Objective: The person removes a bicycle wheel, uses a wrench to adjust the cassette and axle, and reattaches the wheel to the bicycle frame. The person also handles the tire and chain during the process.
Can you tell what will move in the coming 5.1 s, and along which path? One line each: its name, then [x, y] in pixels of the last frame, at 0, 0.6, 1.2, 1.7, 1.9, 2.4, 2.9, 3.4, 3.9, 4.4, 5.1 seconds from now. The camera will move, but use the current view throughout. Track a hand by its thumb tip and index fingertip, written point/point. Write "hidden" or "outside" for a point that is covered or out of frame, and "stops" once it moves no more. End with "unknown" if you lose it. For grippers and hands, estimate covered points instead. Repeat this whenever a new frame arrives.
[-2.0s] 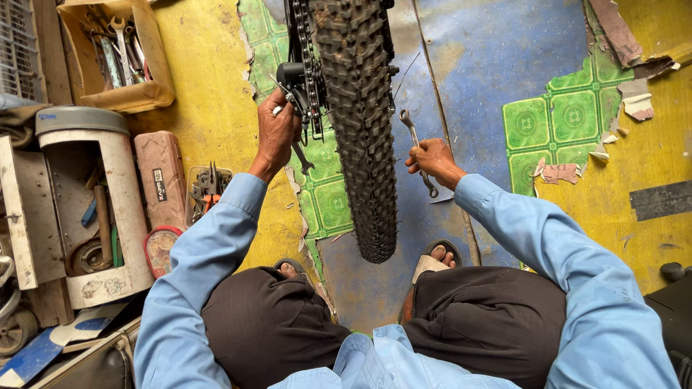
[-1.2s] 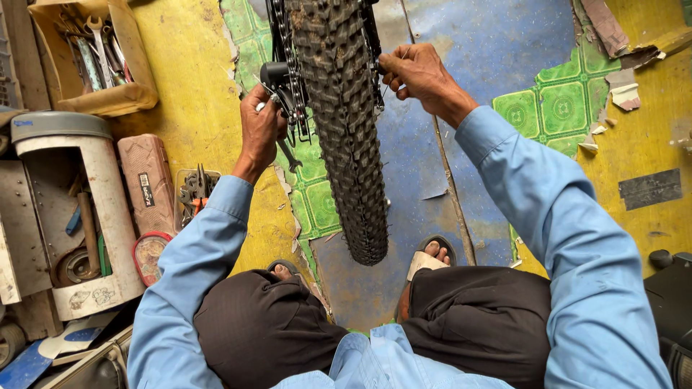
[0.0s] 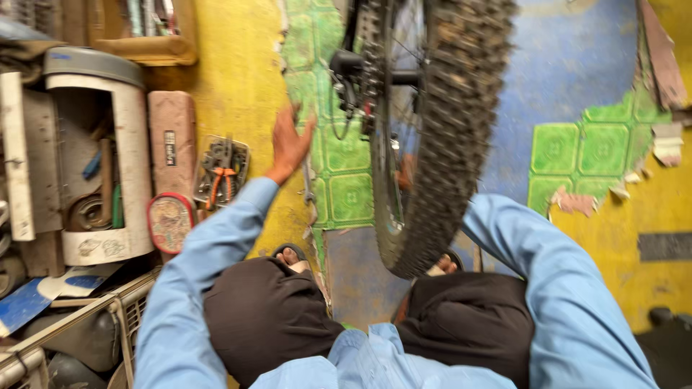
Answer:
offset ring wrench: hidden [477, 103] [465, 138] [455, 126] [452, 113] [465, 138] [461, 135] [468, 111] [483, 143] [464, 103] [452, 177]
left hand: [314, 117]/[299, 101] [330, 82]/[345, 64] [334, 67]/[346, 74] [339, 70]/[349, 70] [338, 66]/[347, 82] [336, 68]/[345, 71] [334, 70]/[348, 60] stops
right hand: [410, 166]/[413, 172] [471, 107]/[460, 105] [464, 106]/[441, 101] [451, 109]/[441, 93] [449, 104]/[444, 82] [461, 109]/[443, 103] [453, 110]/[440, 100] [465, 98]/[457, 83] [466, 107]/[450, 104] [451, 88]/[445, 82] [465, 73]/[457, 85]

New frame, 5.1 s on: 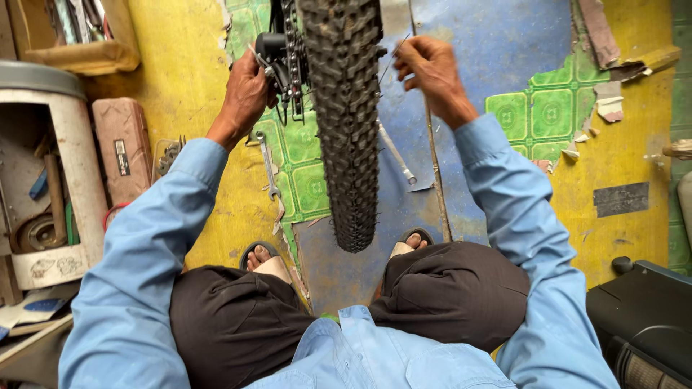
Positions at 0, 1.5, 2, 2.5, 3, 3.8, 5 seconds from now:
left hand: [270, 53]/[286, 48] [274, 52]/[289, 62] [274, 49]/[283, 68] [270, 52]/[282, 68] [271, 54]/[281, 69] [272, 51]/[279, 72] [276, 52]/[290, 60]
right hand: [401, 48]/[397, 62] [385, 46]/[389, 49] [383, 42]/[390, 54] [385, 42]/[392, 60] [386, 49]/[389, 58] [384, 54]/[386, 48] [421, 49]/[405, 44]

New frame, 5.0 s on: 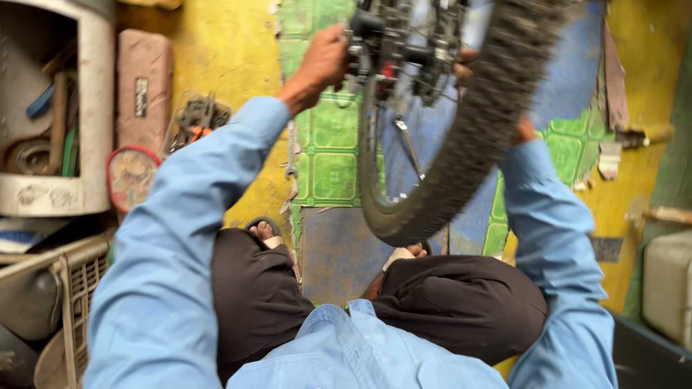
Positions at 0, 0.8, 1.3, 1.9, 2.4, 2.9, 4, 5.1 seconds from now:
rear bicycle wheel with cassette: [454, 86] [398, 53] [386, 43] [370, 28] outside outside [446, 12] outside
black rear derailleur: [368, 43] [368, 43] [368, 43] [383, 40] [388, 43] [390, 36] [378, 74] [368, 79]
left hand: [349, 32]/[360, 44] [360, 34]/[368, 60] [339, 62]/[341, 45] [381, 101]/[364, 1] [396, 88]/[366, 16] [404, 89]/outside [370, 122]/[389, 48] [357, 125]/[376, 42]
right hand: [488, 68]/[470, 59] [609, 34]/[549, 51] unknown

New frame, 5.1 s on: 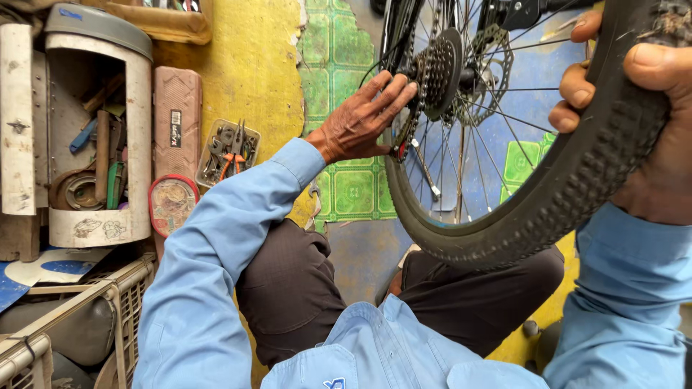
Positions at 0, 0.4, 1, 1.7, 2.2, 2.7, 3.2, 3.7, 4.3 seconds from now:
rear bicycle wheel with cassette: [497, 86] [517, 92] [513, 103] [527, 134] [535, 183] [542, 222] [551, 249] [523, 230] [550, 179]
black rear derailleur: [402, 113] [401, 114] [400, 116] [407, 94] stops
bicycle chain: [424, 54] [424, 54] [424, 54] [434, 89] [430, 106] [425, 109] [427, 94] [423, 102] [480, 54]
left hand: [389, 151]/[413, 85] [391, 158]/[411, 90] [385, 128]/[412, 87] [432, 124]/[431, 111] [426, 119]/[425, 115] [427, 118]/[428, 113] [426, 107]/[421, 106] [421, 114]/[415, 114] [542, 126]/[517, 128]
right hand: [645, 85]/[609, 64] outside/[687, 35] outside outside outside/[656, 144] outside/[646, 167] [660, 247]/[636, 185] [608, 227]/[587, 169] [569, 237]/[554, 188]

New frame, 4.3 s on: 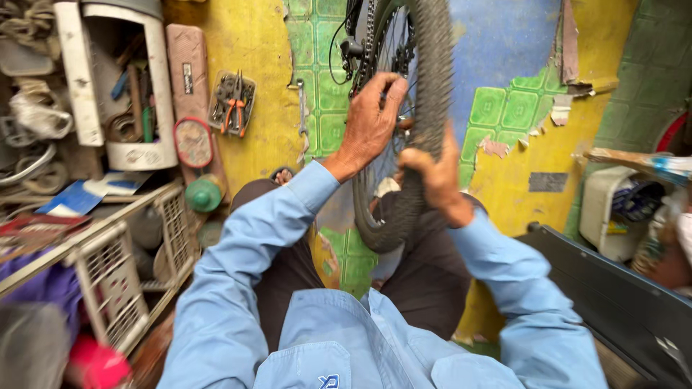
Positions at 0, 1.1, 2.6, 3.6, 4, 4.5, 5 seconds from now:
rear bicycle wheel with cassette: [405, 119] [401, 148] [337, 228] [338, 211] [338, 221] stops
offset ring wrench: [394, 116] [394, 116] [394, 116] [394, 111] [394, 111] [398, 105] [414, 149]
silver combination wrench: [302, 108] [302, 108] [302, 108] [302, 108] [302, 108] [301, 101] [314, 148]
left hand: [403, 86]/[400, 85] [420, 241]/[388, 211] [349, 330]/[357, 304] [376, 294]/[373, 276] [313, 135]/[302, 135] [302, 109]/[297, 106] [312, 154]/[316, 159]
right hand: [407, 152]/[414, 124] [408, 281]/[411, 231] [421, 215]/[410, 208] [401, 126]/[410, 116] [402, 120]/[406, 115] [402, 108]/[407, 104] [420, 150]/[423, 149]

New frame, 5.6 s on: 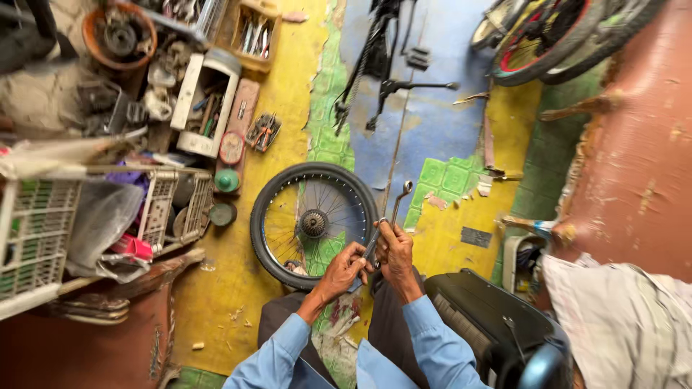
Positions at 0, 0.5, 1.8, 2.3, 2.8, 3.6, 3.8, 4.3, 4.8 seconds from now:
offset ring wrench: [397, 211] [519, 130] outside outside outside outside outside outside outside
silver combination wrench: [369, 249] [524, 160] outside outside outside outside outside outside outside
left hand: [365, 257]/[368, 254] [507, 163]/[509, 166] outside outside outside outside outside outside outside
right hand: [385, 224]/[376, 225] [527, 150]/[511, 146] outside outside outside outside outside outside outside

